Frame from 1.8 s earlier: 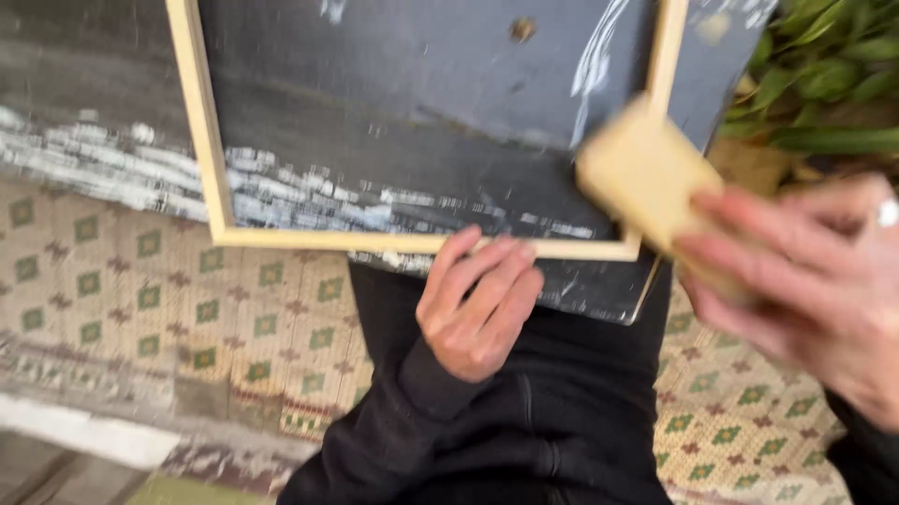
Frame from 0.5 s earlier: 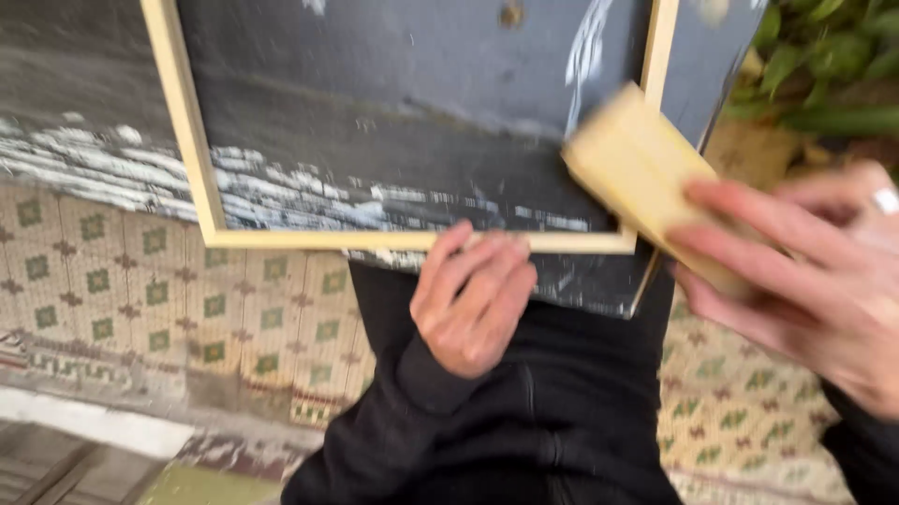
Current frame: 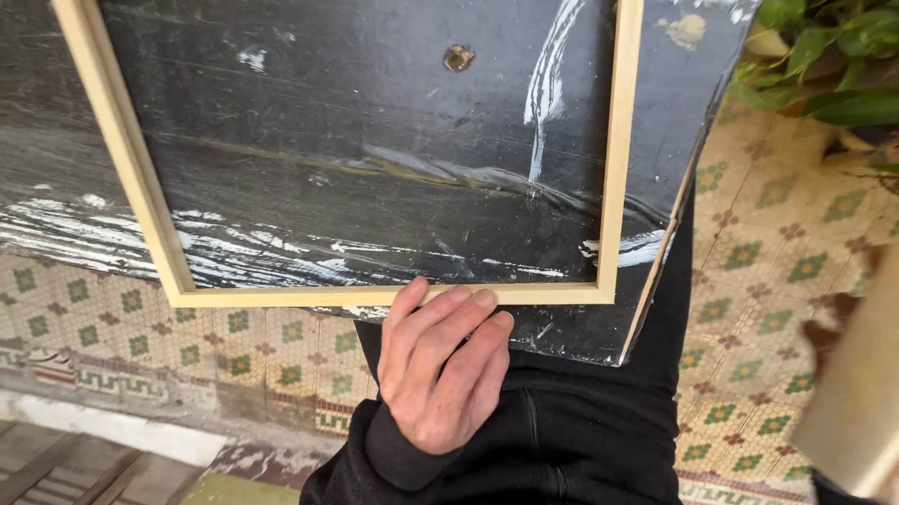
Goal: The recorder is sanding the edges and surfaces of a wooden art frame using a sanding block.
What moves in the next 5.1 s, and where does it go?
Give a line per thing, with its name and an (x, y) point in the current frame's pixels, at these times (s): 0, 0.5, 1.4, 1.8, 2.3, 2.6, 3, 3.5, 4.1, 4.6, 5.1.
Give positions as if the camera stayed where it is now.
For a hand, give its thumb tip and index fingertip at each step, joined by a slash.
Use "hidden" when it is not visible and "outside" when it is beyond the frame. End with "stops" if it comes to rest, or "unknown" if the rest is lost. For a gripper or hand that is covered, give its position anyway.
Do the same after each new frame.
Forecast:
light wooden rectangular frame: (368, 123) (376, 134) (333, 126) (330, 143) (339, 146) (345, 125) (349, 115) (348, 116) (329, 146) (344, 123) (349, 103)
yellow sanding block: (748, 279) (841, 329) (581, 256) (507, 275) (514, 255) (560, 298) (577, 197) (580, 214) (509, 236) (555, 212) (599, 199)
left hand: (502, 326)/(500, 315) (640, 204)/(569, 108) (441, 324)/(435, 302) (438, 326)/(437, 309) (440, 329)/(444, 313) (438, 324)/(448, 304) (442, 320)/(449, 305) (442, 326)/(445, 313) (440, 339)/(442, 321) (447, 335)/(451, 318) (444, 322)/(448, 310)

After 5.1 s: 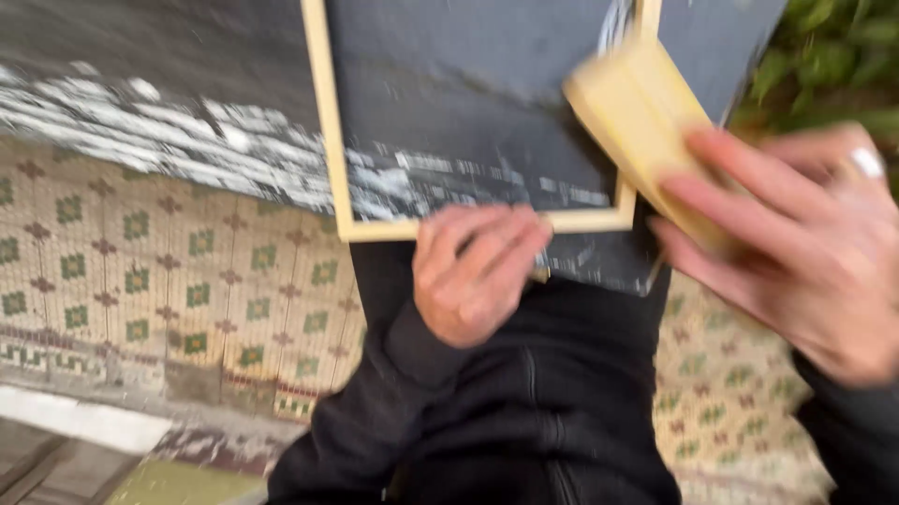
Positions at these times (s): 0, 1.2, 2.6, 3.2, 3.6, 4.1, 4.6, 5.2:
light wooden rectangular frame: (482, 31) (470, 30) (490, 23) (474, 37) (467, 41) (460, 59) (469, 43) (469, 31)
yellow sanding block: (660, 147) (608, 230) (674, 171) (647, 141) (626, 235) (587, 249) (585, 209) (597, 219)
left hand: (524, 249)/(539, 229) (521, 251)/(541, 226) (529, 247)/(542, 227) (529, 252)/(544, 231) (517, 244)/(530, 225) (525, 251)/(519, 246) (532, 246)/(529, 239) (528, 239)/(521, 236)
right hand: (681, 264)/(671, 212) (635, 296)/(620, 247) (665, 284)/(662, 232) (689, 262)/(667, 219) (648, 293)/(638, 252) (647, 303)/(636, 259) (649, 270)/(642, 219) (613, 289)/(610, 236)

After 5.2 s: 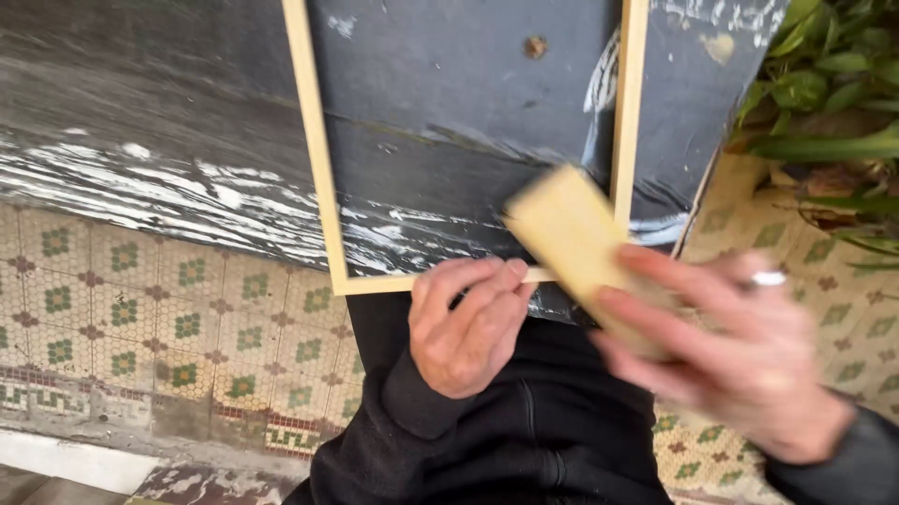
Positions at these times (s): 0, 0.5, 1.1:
light wooden rectangular frame: (468, 77) (464, 90) (455, 96)
yellow sanding block: (593, 260) (579, 254) (643, 285)
right hand: (608, 329)/(606, 279) (631, 324)/(633, 272) (652, 358)/(634, 317)

